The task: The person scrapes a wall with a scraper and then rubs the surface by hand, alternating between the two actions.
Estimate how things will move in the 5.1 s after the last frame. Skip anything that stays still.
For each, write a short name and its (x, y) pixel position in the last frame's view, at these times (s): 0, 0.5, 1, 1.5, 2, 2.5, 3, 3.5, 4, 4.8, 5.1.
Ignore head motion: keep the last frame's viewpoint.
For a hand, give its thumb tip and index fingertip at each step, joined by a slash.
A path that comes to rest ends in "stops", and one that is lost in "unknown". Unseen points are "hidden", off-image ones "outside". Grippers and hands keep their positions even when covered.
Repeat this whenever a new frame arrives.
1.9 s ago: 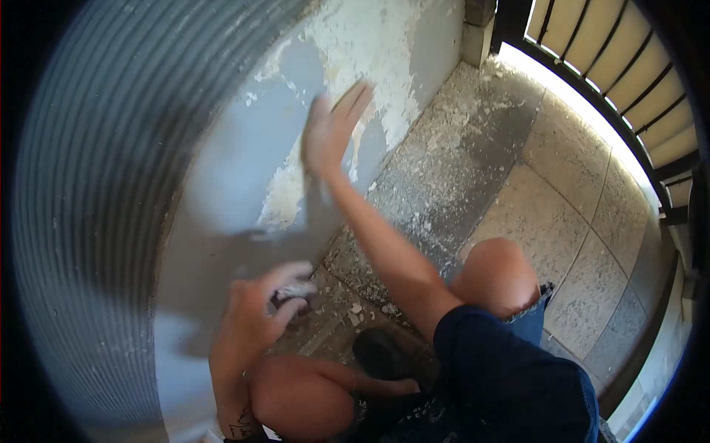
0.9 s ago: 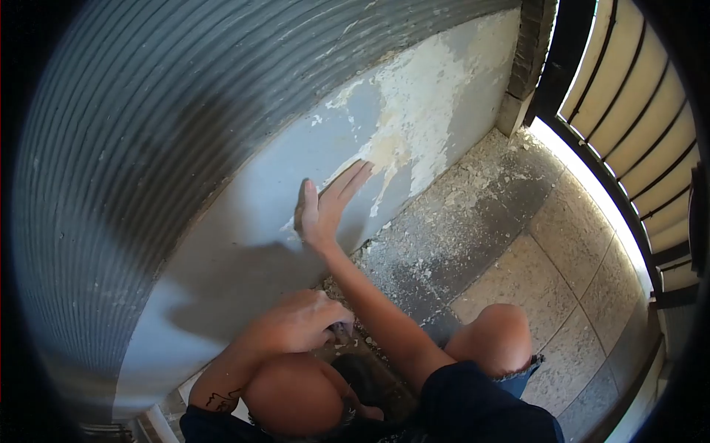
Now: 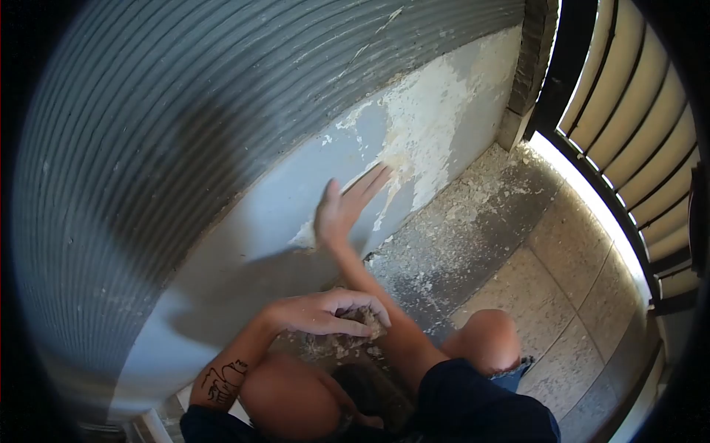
worn folded sandpaper: (364, 321) (339, 324) (331, 340) (335, 347) (350, 334) (332, 333) (318, 332) (337, 318) (350, 315) (344, 310) (356, 313)
left hand: (374, 340)/(387, 327) (342, 349)/(364, 324) (332, 364)/(359, 343) (330, 366)/(358, 347) (341, 360)/(361, 332) (324, 343)/(333, 316) (319, 347)/(325, 337) (339, 339)/(341, 328) (355, 336)/(357, 324) (355, 335)/(368, 321) (361, 339)/(376, 326)
right hand: (338, 175)/(383, 166) (375, 154)/(406, 154) (401, 135)/(428, 142) (380, 152)/(411, 152) (393, 144)/(419, 139) (391, 156)/(413, 156) (381, 159)/(406, 153) (360, 175)/(373, 170) (351, 173)/(382, 166) (373, 156)/(390, 158) (396, 144)/(395, 150)

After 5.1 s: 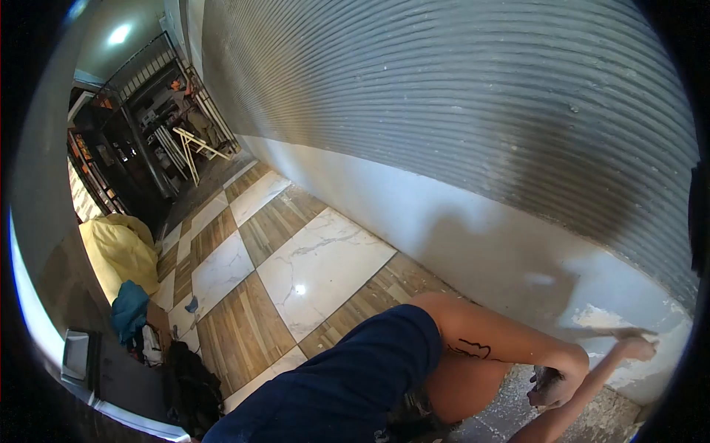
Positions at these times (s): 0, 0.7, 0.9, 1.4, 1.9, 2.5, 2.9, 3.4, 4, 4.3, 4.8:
worn folded sandpaper: (545, 382) (542, 398) (541, 404) (542, 396) (547, 392) (551, 413) (543, 405) (547, 410) (547, 395) (553, 392) (541, 388)
left hand: (529, 397)/(532, 400) (524, 394)/(530, 399) (529, 398)/(542, 407) (530, 399)/(538, 410) (534, 397)/(546, 406) (542, 413)/(556, 419) (533, 407)/(549, 411) (538, 409)/(555, 410) (537, 394)/(557, 394) (544, 390)/(563, 393) (531, 391)/(549, 397)
right hand: (649, 336)/(643, 336) (626, 312)/(630, 337) (659, 342)/(651, 363) (656, 335)/(654, 359) (659, 326)/(654, 358) (617, 304)/(633, 336) (621, 304)/(635, 339) (612, 302)/(628, 331) (634, 310)/(642, 336) (626, 309)/(637, 338) (657, 333)/(659, 354)

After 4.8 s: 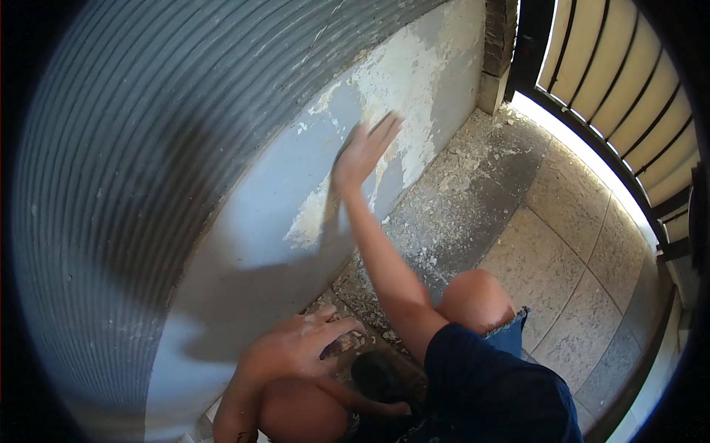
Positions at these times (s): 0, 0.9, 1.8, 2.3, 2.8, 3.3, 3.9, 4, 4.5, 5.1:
gray rectangular sandpaper: hidden hidden (356, 154) (371, 139) (386, 137) (393, 132) (348, 160) (377, 130) (364, 145) (396, 124)
left hand: (336, 360)/(359, 328) (354, 329)/(371, 302) (354, 334)/(363, 308) (326, 329)/(336, 300) (326, 322)/(329, 300) (349, 315)/(351, 302) (350, 315)/(348, 304) (347, 319)/(346, 307) (353, 310)/(353, 305) (380, 337)/(373, 326)
right hand: (359, 125)/(395, 115) (317, 184)/(343, 159) (340, 158)/(370, 146) (361, 138)/(386, 129) (380, 131)/(399, 120) (383, 130)/(396, 121) (348, 155)/(369, 143) (377, 116)/(392, 114) (358, 141)/(372, 133) (393, 116)/(406, 111)

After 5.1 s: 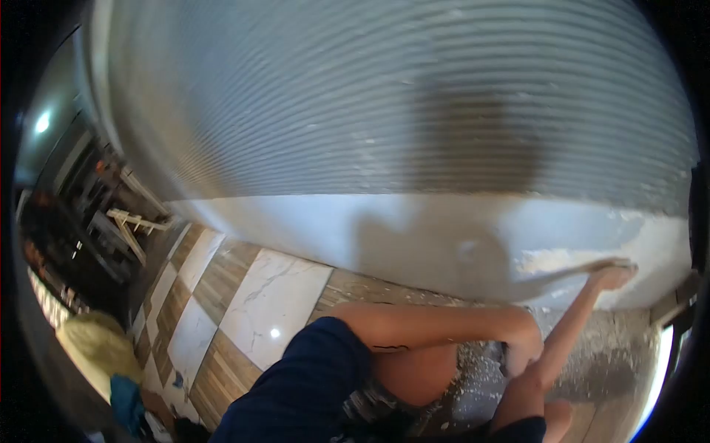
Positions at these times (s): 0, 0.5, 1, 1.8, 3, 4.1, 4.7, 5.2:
worn folded sandpaper: hidden hidden hidden (507, 361) (511, 351) (560, 297) hidden hidden
gray rectangular sandpaper: (623, 265) (633, 262) hidden hidden (646, 231) (628, 247) (613, 251) (608, 254)
left hand: (502, 371)/(502, 360) (507, 362)/(523, 350) (515, 367)/(534, 355) (498, 366)/(517, 358) (499, 359)/(516, 348) (552, 309)/(571, 289) (475, 342)/(489, 318) (512, 321)/(520, 309)
right hand: (628, 259)/(633, 264) (632, 255)/(634, 267) (573, 243)/(597, 260) (637, 240)/(643, 258) (642, 225)/(654, 232) (648, 238)/(655, 248) (636, 239)/(635, 249) (636, 254)/(622, 242)

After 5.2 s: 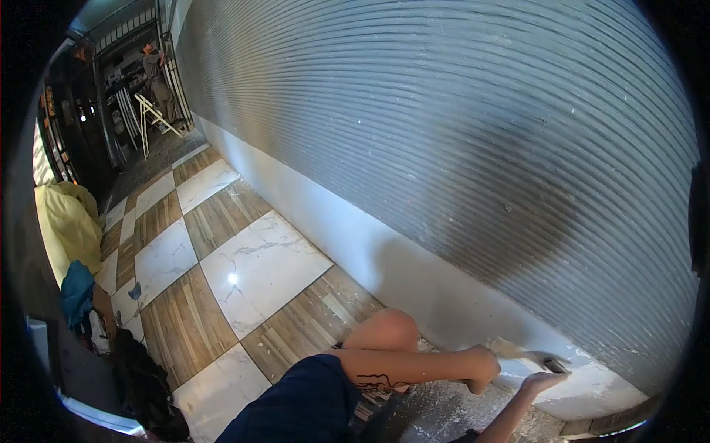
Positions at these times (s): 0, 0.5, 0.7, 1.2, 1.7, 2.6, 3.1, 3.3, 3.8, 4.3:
worn folded sandpaper: hidden hidden hidden hidden hidden hidden (490, 379) (494, 379) (527, 362) (517, 381)
gray rectangular sandpaper: (554, 367) (544, 366) (543, 366) (548, 365) (564, 370) (561, 373) (528, 398) (527, 400) (522, 406) (525, 390)
left hand: (471, 382)/(478, 376) (471, 372)/(478, 362) (467, 373)/(477, 361) (464, 384)/(487, 366) (464, 392)/(490, 376) (479, 395)/(512, 380) (480, 387)/(506, 372) (483, 385)/(508, 371) (521, 372)/(532, 353) (513, 385)/(507, 377)
right hand: (573, 377)/(568, 364) (547, 357)/(560, 369) (555, 360)/(558, 367) (567, 366)/(568, 375) (581, 378)/(579, 376) (567, 369)/(577, 372) (536, 403)/(541, 389) (534, 406)/(540, 388) (530, 412)/(535, 394) (526, 398)/(534, 384)

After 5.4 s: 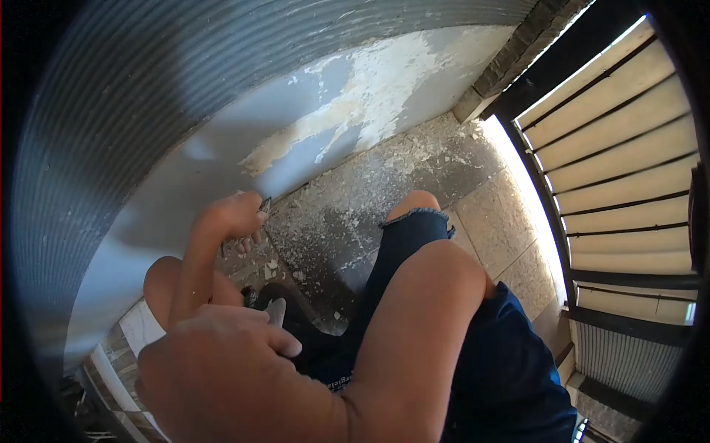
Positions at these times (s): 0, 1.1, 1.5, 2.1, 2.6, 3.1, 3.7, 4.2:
worn folded sandpaper: (265, 206) (254, 207) (249, 210) (242, 206) (241, 204) (229, 199) (231, 235) (265, 232)
gray rectangular sandpaper: (276, 313) (306, 227) (318, 123) (302, 135) (315, 119) (331, 112) (339, 113) (299, 141)
left hand: (266, 225)/(258, 226) (249, 221)/(243, 230) (244, 220)/(235, 232) (238, 220)/(230, 232) (241, 217)/(227, 219) (231, 212)/(235, 203) (233, 239)/(254, 225) (266, 240)/(281, 227)
right hand: (220, 394)/(200, 369) (307, 239)/(301, 228) (310, 123)/(330, 116) (298, 141)/(322, 124) (287, 127)/(323, 119) (329, 115)/(353, 107) (307, 117)/(340, 115) (260, 152)/(303, 139)

